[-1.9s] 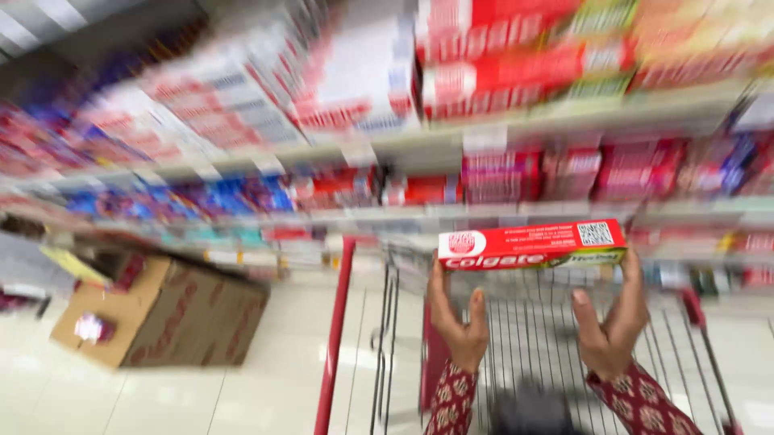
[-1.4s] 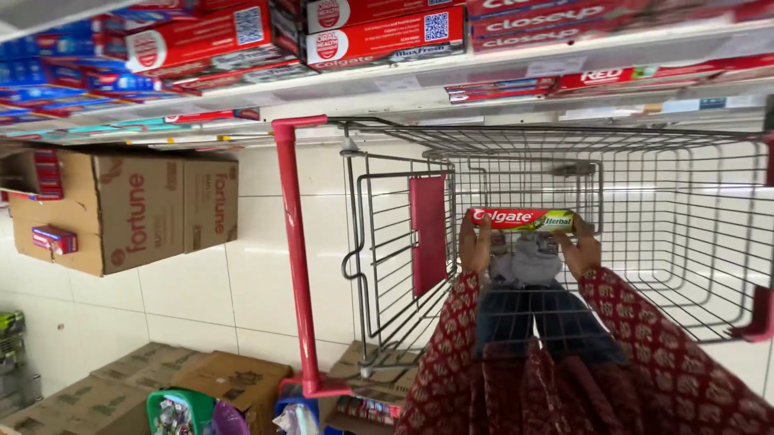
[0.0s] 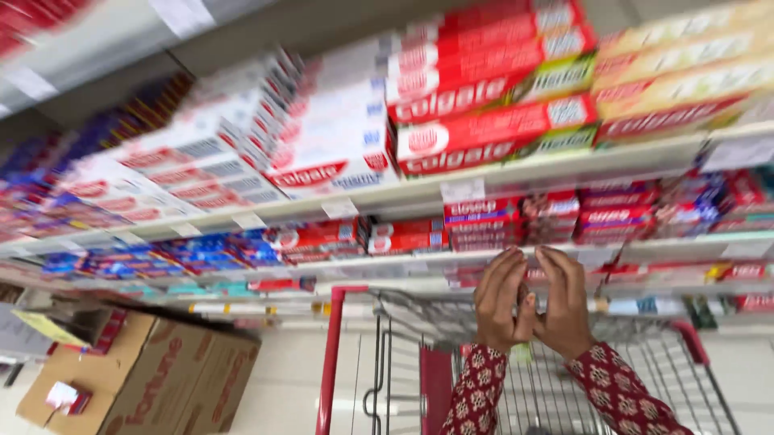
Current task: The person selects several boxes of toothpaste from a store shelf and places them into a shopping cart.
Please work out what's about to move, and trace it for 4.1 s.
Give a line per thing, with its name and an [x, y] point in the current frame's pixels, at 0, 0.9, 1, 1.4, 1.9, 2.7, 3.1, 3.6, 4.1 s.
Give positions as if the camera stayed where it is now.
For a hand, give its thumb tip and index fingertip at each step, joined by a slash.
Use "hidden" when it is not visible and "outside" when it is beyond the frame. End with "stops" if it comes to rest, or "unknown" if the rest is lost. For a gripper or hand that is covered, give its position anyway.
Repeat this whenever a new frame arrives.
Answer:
red-green Colgate Herbal toothpaste box: [490, 80] [471, 102] [480, 136] [517, 334] [518, 417] [504, 375] [497, 372] stops
red-green Colgate Herbal toothpaste box: [486, 46] [486, 46] [486, 46] [486, 46] [486, 46] [486, 46] [486, 46] [486, 46] [476, 68]
left hand: [529, 290]/[523, 258] [398, 165]/[360, 125] [389, 217]/[359, 165] [463, 370]/[444, 346] [481, 405]/[485, 404] [480, 369]/[481, 364] [486, 319]/[484, 301] [439, 125]/[376, 96] [433, 94]/[388, 75]
right hand: [520, 288]/[538, 251] [536, 156]/[606, 61] [546, 206]/[637, 115] [556, 390]/[599, 344] outside/[569, 415] [536, 378]/[530, 361] [542, 301]/[540, 299] [533, 97]/[606, 34] [539, 71]/[569, 21]

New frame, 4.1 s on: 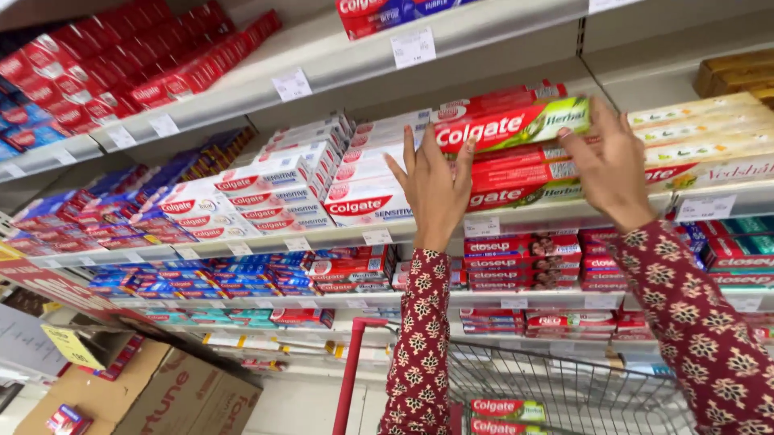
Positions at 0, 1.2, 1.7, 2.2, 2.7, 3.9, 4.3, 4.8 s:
red-green Colgate Herbal toothpaste box: [513, 126] outside [513, 392] stops
red-green Colgate Herbal toothpaste box: [520, 190] [520, 190] [520, 190] [520, 190] [520, 190] [511, 211] [507, 324] outside
left hand: [471, 146]/[431, 128] outside [508, 405]/[502, 390] [508, 298]/[492, 272] [472, 232]/[440, 215] [466, 239]/[436, 223] [470, 354]/[441, 333] outside
right hand: [563, 132]/[588, 94] outside [572, 415]/[566, 392] [587, 266]/[588, 245] [562, 218]/[586, 174] [572, 212]/[575, 213] [549, 346]/[568, 335] outside

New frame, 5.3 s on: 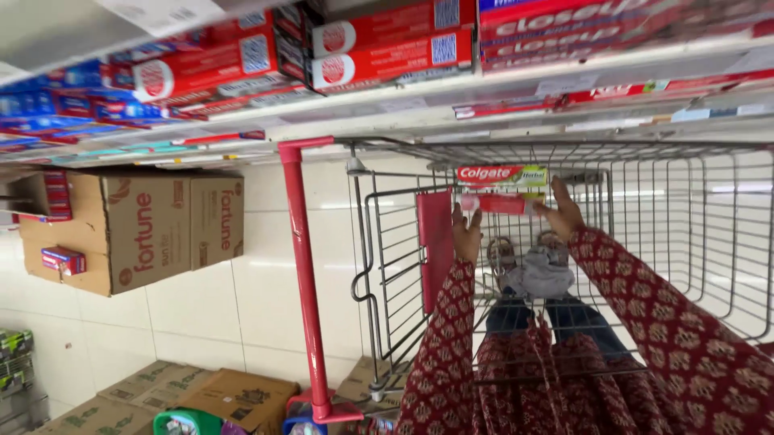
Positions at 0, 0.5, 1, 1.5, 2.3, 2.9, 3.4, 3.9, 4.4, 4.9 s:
red-green Colgate Herbal toothpaste box: [496, 203] [501, 219] stops
red-green Colgate Herbal toothpaste box: hidden hidden hidden hidden hidden [520, 234] [513, 220] [497, 182] stops
left hand: [479, 211]/[457, 202] [517, 141]/[496, 102] unknown
right hand: [532, 204]/[555, 174] [587, 136]/[595, 120] unknown

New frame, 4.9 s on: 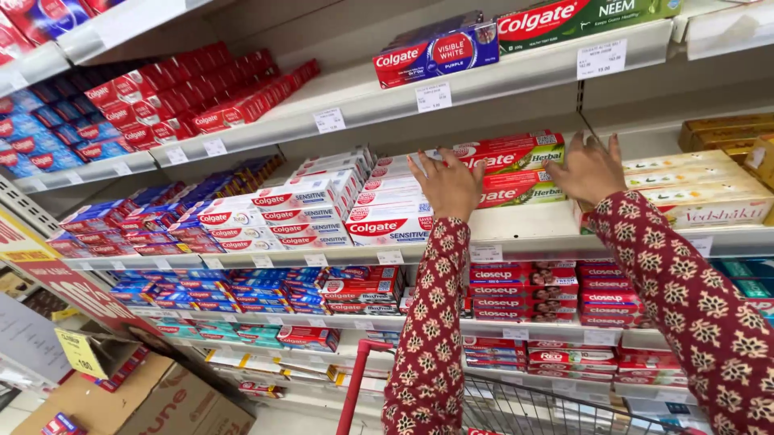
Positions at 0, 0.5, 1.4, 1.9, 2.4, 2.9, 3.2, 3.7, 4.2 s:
red-green Colgate Herbal toothpaste box: [508, 155] [535, 183] outside outside stops
left hand: [482, 161]/[437, 148] [494, 225]/[457, 201] outside outside outside outside outside outside outside
right hand: [545, 157]/[580, 128] [584, 204]/[606, 174] outside outside outside outside outside outside outside

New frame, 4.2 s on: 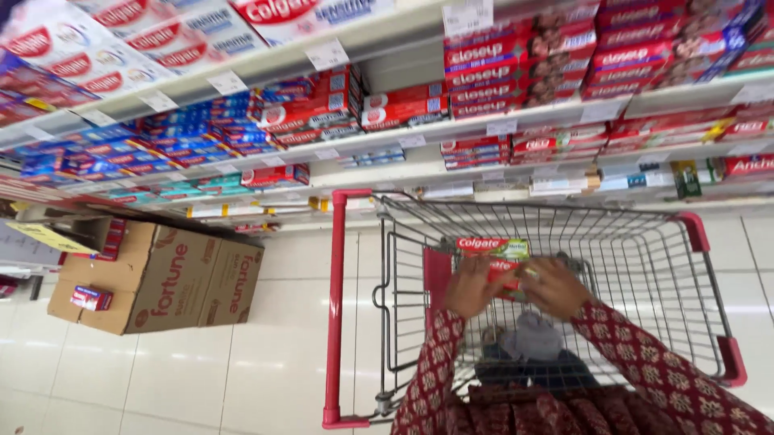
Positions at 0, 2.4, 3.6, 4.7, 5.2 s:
red-green Colgate Herbal toothpaste box: hidden [532, 117] [509, 254] [493, 255] [493, 255]
left hand: [507, 277]/[488, 258] [421, 145]/[428, 109] [484, 251]/[481, 238] outside outside

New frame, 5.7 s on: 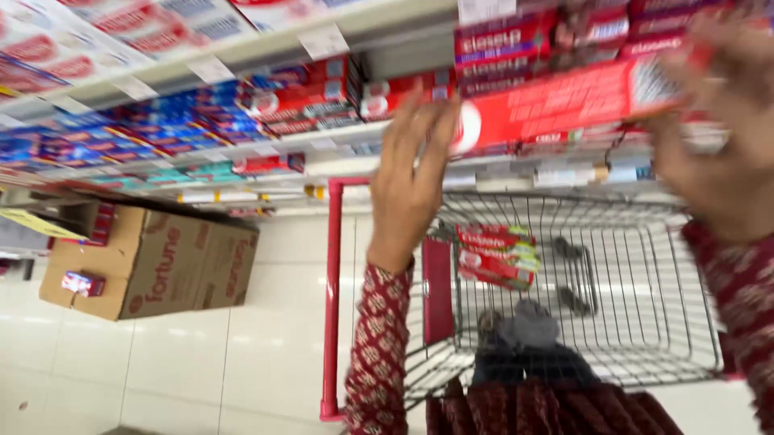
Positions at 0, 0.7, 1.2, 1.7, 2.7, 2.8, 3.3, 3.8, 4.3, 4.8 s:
red-green Colgate Herbal toothpaste box: [574, 99] [507, 291] [501, 266] [478, 255] stops
red-green Colgate Herbal toothpaste box: hidden hidden hidden hidden outside outside outside [528, 137] [497, 306] [497, 312]
left hand: [444, 140]/[456, 102] [478, 285]/[475, 277] [473, 273]/[467, 252] [523, 199]/[532, 163] outside outside outside [428, 156]/[423, 121] [469, 316]/[459, 300] [478, 311]/[459, 299]

